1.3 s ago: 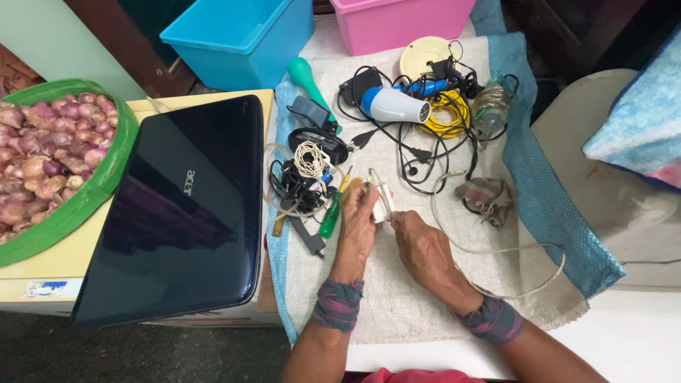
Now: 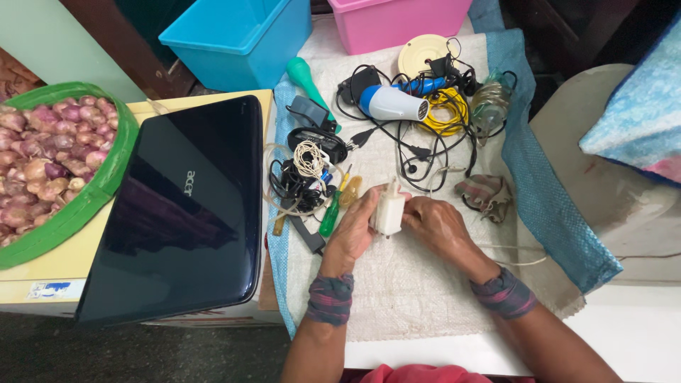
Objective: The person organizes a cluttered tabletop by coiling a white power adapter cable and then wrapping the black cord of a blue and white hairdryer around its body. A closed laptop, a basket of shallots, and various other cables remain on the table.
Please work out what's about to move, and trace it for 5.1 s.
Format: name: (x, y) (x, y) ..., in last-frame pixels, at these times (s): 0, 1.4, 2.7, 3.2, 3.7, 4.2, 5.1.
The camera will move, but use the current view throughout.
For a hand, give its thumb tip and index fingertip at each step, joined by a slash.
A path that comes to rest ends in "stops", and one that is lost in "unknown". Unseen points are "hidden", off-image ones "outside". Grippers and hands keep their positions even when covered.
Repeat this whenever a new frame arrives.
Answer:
white power adapter with cable: (390, 213) (382, 206) (374, 194) (373, 191) (381, 201) (396, 215) (399, 217)
left hand: (371, 189)/(397, 186) (392, 200)/(387, 183) (353, 184)/(358, 172) (343, 185)/(359, 173) (353, 182)/(386, 184) (379, 194)/(398, 190) (398, 203)/(403, 193)
right hand: (404, 218)/(407, 213) (419, 194)/(432, 196) (388, 236)/(388, 229) (396, 233)/(397, 228) (399, 224)/(407, 219) (422, 215)/(424, 215) (424, 193)/(424, 193)

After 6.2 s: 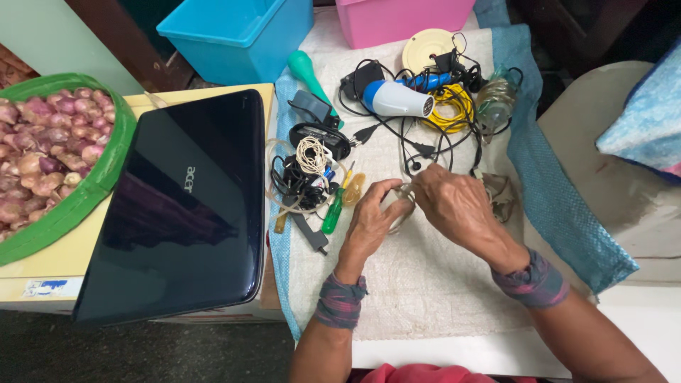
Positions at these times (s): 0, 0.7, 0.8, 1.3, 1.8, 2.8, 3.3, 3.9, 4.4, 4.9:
white power adapter with cable: (397, 207) (383, 199) (379, 198) (384, 199) (386, 205) (396, 211) (399, 220) (407, 223) (397, 222) (402, 228)
left hand: (408, 204)/(401, 184) (377, 182)/(372, 171) (367, 176)/(363, 163) (359, 181)/(358, 163) (356, 182)/(379, 169) (401, 207)/(403, 183) (397, 209)/(409, 190) (409, 211)/(420, 189) (404, 215)/(408, 185) (408, 214)/(416, 192)
right hand: (418, 188)/(423, 188) (398, 225)/(398, 210) (392, 232)/(393, 218) (398, 231)/(401, 226) (397, 236)/(407, 228) (412, 243)/(399, 223) (424, 229)/(428, 213) (425, 219)/(427, 217) (437, 216)/(425, 213) (447, 204)/(435, 194)

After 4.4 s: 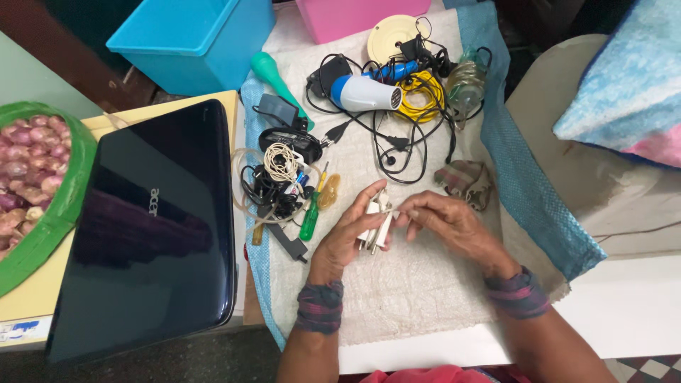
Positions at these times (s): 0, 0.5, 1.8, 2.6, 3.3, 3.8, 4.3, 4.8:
white power adapter with cable: (376, 224) (381, 230) (379, 221) (392, 229) (387, 228) (386, 234) (376, 187) (357, 172)
left hand: (381, 217)/(385, 184) (385, 216)/(394, 190) (386, 210)/(383, 181) (396, 235)/(407, 199) (388, 226)/(388, 176) (380, 229)/(388, 180) (377, 198)/(371, 158) (344, 166)/(357, 156)
right hand: (415, 214)/(403, 212) (423, 202)/(411, 192) (429, 218)/(420, 211) (426, 186)/(426, 183) (432, 191)/(433, 164) (415, 243)/(396, 192) (383, 177)/(381, 167) (386, 176)/(380, 182)

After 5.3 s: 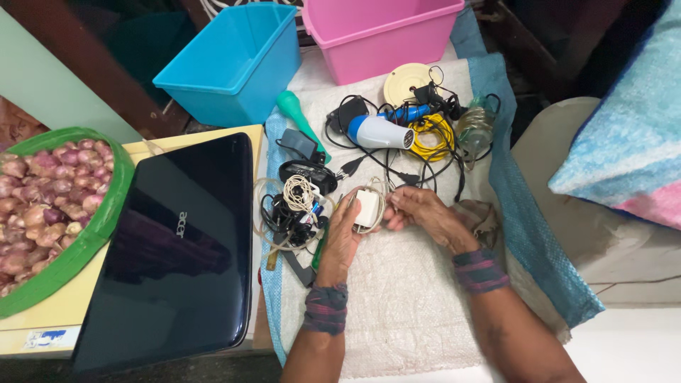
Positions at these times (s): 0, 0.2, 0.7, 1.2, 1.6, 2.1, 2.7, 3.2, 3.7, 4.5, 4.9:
white power adapter with cable: (366, 209) (362, 207) (360, 206) (353, 202) (362, 206) (359, 205) (358, 204) (359, 206) (360, 207) (370, 200) (365, 200)
left hand: (356, 200)/(362, 187) (349, 198)/(355, 184) (341, 197)/(362, 189) (333, 197)/(352, 188) (350, 195)/(359, 183) (351, 196)/(354, 181) (347, 197)/(349, 179) (348, 198)/(351, 180) (348, 199)/(352, 182) (351, 203)/(356, 190) (352, 195)/(350, 176)
right hand: (393, 200)/(387, 206) (393, 205)/(387, 209) (394, 193)/(387, 184) (381, 200)/(382, 204) (381, 202)/(378, 207) (380, 207)/(377, 190) (374, 207)/(379, 187) (372, 211)/(374, 189) (374, 212)/(375, 195) (367, 208)/(382, 174) (377, 206)/(379, 179)

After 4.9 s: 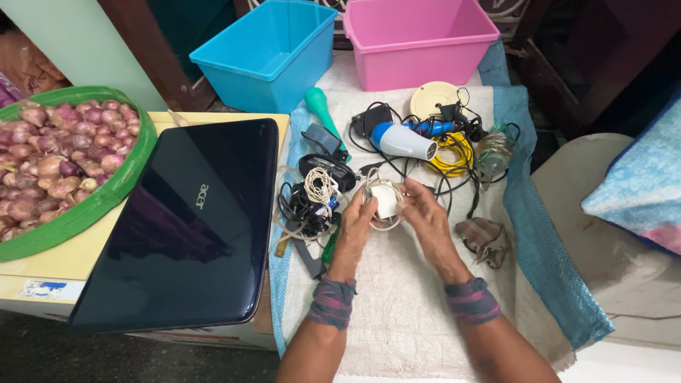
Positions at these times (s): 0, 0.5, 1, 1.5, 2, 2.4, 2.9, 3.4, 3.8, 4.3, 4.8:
white power adapter with cable: (384, 201) (401, 207) (385, 201) (381, 201) (398, 207) (397, 206) (389, 202) (393, 209) (398, 217) stops
left hand: (375, 194)/(372, 177) (396, 211)/(387, 185) (375, 202)/(376, 187) (372, 200)/(377, 189) (396, 213)/(383, 187) (386, 211)/(383, 186) (377, 205)/(373, 181) (382, 205)/(382, 183) (403, 227)/(391, 188) (403, 224)/(388, 184) (399, 229)/(388, 190)
right hand: (397, 209)/(400, 183) (412, 195)/(405, 186) (402, 209)/(393, 194) (406, 205)/(397, 198) (412, 198)/(408, 199) (413, 199)/(409, 197) (406, 209)/(401, 192) (412, 201)/(409, 201) (417, 200)/(414, 200) (413, 201)/(407, 196) (423, 194)/(422, 191)

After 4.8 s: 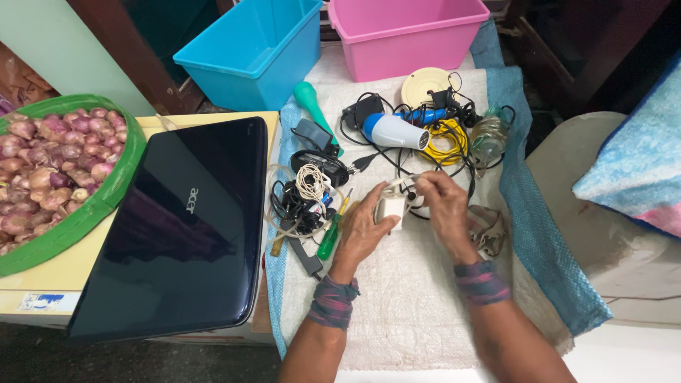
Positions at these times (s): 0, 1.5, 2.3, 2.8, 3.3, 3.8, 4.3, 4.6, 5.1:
white power adapter with cable: (393, 211) (404, 215) (392, 209) (378, 204) (378, 212) (374, 214) (374, 214) (381, 215) (398, 234)
left hand: (395, 220)/(382, 182) (407, 230)/(393, 180) (382, 210)/(385, 179) (368, 196)/(378, 179) (363, 189)/(389, 192) (355, 191)/(384, 191) (351, 188)/(385, 191) (359, 193)/(389, 186) (397, 216)/(412, 212)
right hand: (417, 184)/(415, 180) (406, 199)/(408, 198) (406, 198)/(398, 192) (404, 200)/(397, 199) (397, 202)/(390, 198) (386, 205)/(385, 197) (404, 189)/(397, 188) (420, 180)/(411, 182) (441, 171)/(435, 168)

